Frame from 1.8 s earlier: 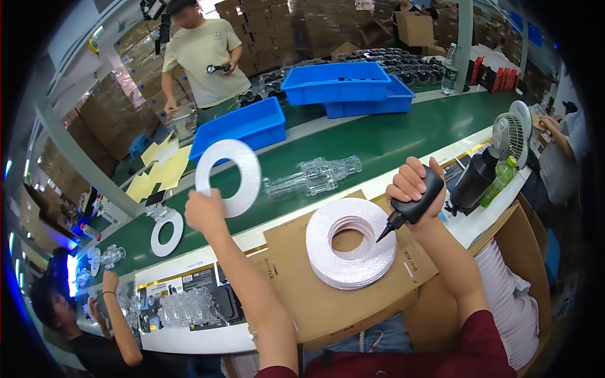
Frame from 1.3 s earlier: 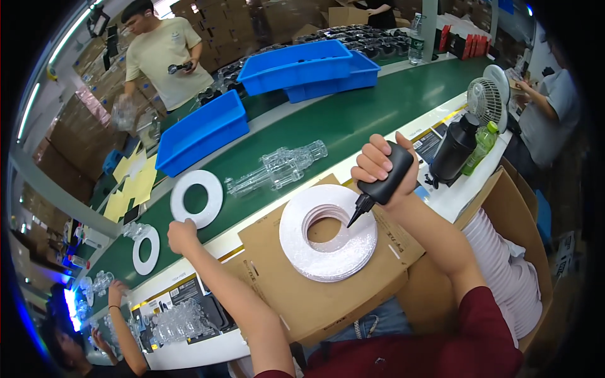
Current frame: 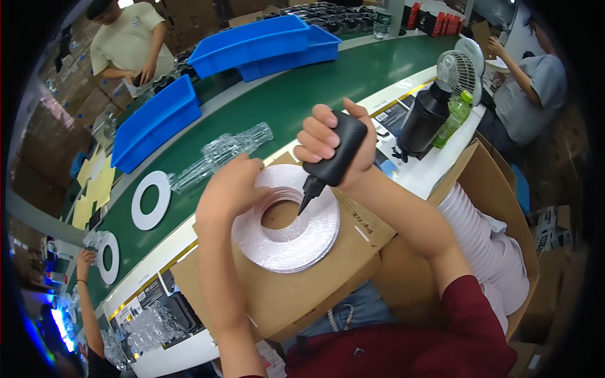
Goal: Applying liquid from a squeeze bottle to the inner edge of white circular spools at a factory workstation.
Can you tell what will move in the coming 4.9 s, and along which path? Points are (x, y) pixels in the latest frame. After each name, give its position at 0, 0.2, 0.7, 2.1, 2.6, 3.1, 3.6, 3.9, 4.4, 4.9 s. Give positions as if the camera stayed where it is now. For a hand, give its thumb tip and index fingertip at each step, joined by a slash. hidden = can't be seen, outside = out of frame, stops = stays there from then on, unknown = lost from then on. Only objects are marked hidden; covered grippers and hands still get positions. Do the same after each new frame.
black squeeze bottle: (336, 152) (329, 164) (319, 187) (323, 198) (318, 203) (323, 202) (317, 211) (316, 213) (320, 200) (315, 197)
left hand: (268, 190)/(259, 174) (267, 191)/(257, 174) (265, 191)/(257, 168) (259, 180)/(257, 159) (256, 168)/(249, 168) (258, 164)/(253, 164) (260, 167)/(255, 167) (262, 161)/(253, 164) (271, 176)/(257, 167) (269, 179)/(262, 169)
right hand: (347, 98)/(341, 125) (334, 104)/(329, 137) (315, 123)/(312, 170) (316, 137)/(317, 192) (306, 153)/(310, 202) (320, 143)/(317, 198) (316, 159)/(311, 210) (314, 163)/(310, 213) (318, 139)/(312, 194) (324, 137)/(312, 186)

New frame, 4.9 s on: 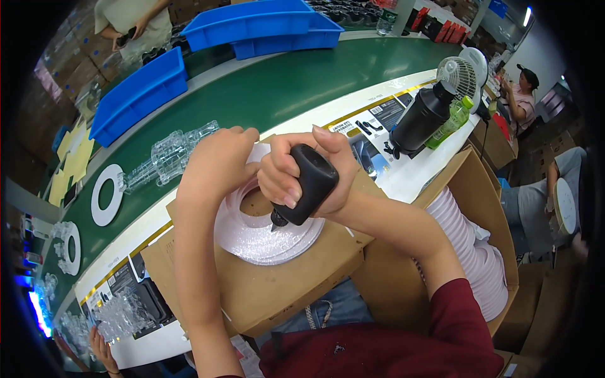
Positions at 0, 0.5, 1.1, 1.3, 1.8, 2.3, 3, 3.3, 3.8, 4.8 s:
black squeeze bottle: (306, 184) (307, 185) (316, 172) (313, 178) (311, 186) (310, 186) (312, 187) (311, 187) (313, 184) (307, 206)
left hand: (252, 161)/(245, 150) (253, 160)/(250, 147) (252, 165)/(242, 149) (250, 166)/(239, 151) (260, 162)/(254, 149) (263, 160)/(259, 147) (258, 161)/(249, 150) (259, 162)/(252, 149) (259, 164)/(255, 151) (256, 164)/(250, 145)
right hand: (324, 118)/(303, 172) (325, 122)/(303, 175) (338, 103)/(315, 151) (331, 106)/(310, 164) (328, 115)/(305, 180) (323, 117)/(301, 181) (326, 123)/(308, 181) (323, 127)/(306, 182) (321, 115)/(304, 179) (307, 145)/(296, 210)

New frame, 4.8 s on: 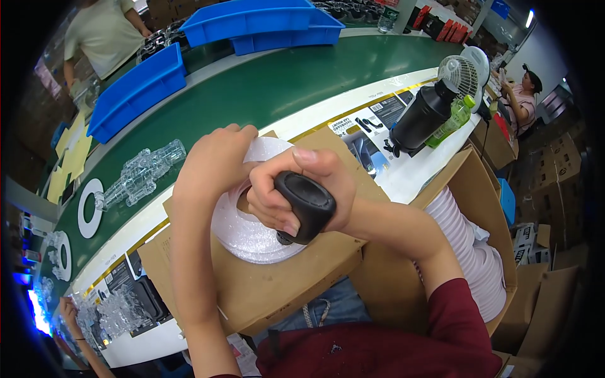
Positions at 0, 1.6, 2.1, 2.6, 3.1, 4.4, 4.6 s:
black squeeze bottle: (303, 206) (302, 188) (315, 180) (302, 192) (300, 195) (305, 202) (307, 203)
left hand: (253, 161)/(247, 142) (259, 153)/(262, 142) (254, 159)/(251, 148) (250, 160)/(246, 152) (248, 161)/(246, 153) (257, 156)/(256, 138) (257, 158)/(254, 141)
right hand: (303, 143)/(292, 209) (291, 119)/(289, 183) (331, 104)/(311, 166) (328, 124)/(301, 182) (321, 132)/(297, 186) (319, 137)/(303, 195) (324, 142)/(305, 196)

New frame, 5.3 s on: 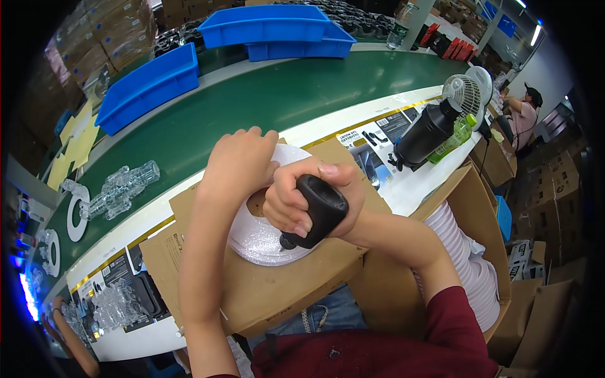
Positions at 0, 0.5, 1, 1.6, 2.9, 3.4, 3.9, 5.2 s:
black squeeze bottle: (317, 211) (317, 210) (317, 202) (327, 187) (322, 204) (321, 204) (321, 188) (346, 135)
white ring-shaped spool: (278, 203) (279, 203) (280, 202) (280, 202) (276, 202) (274, 202) (275, 200) (175, 142)
left hand: (266, 162)/(262, 149) (271, 143)/(264, 139) (273, 158)/(271, 151) (263, 162)/(257, 154) (255, 157)/(254, 146) (261, 162)/(255, 145) (265, 165)/(258, 148) (275, 183)/(271, 154)
right hand: (329, 161)/(311, 207) (327, 162)/(312, 207) (327, 145)/(312, 193) (348, 130)/(325, 174) (329, 144)/(318, 196) (327, 152)/(316, 201) (331, 121)/(316, 174) (370, 92)/(357, 112)

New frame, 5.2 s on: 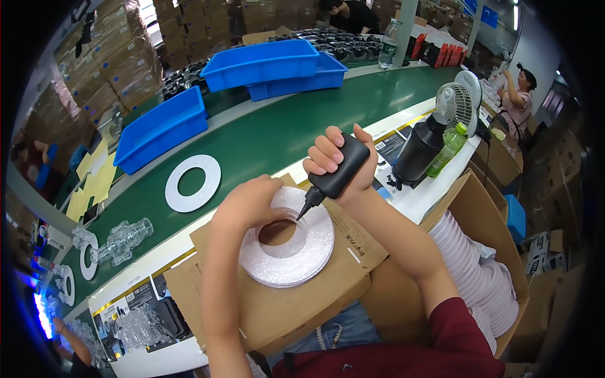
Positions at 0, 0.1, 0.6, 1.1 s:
left hand: (284, 214)/(279, 189) (281, 214)/(276, 191) (277, 213)/(271, 185) (268, 219)/(250, 202)
right hand: (356, 124)/(346, 145) (357, 122)/(346, 144) (344, 124)/(329, 150) (341, 128)/(328, 154)

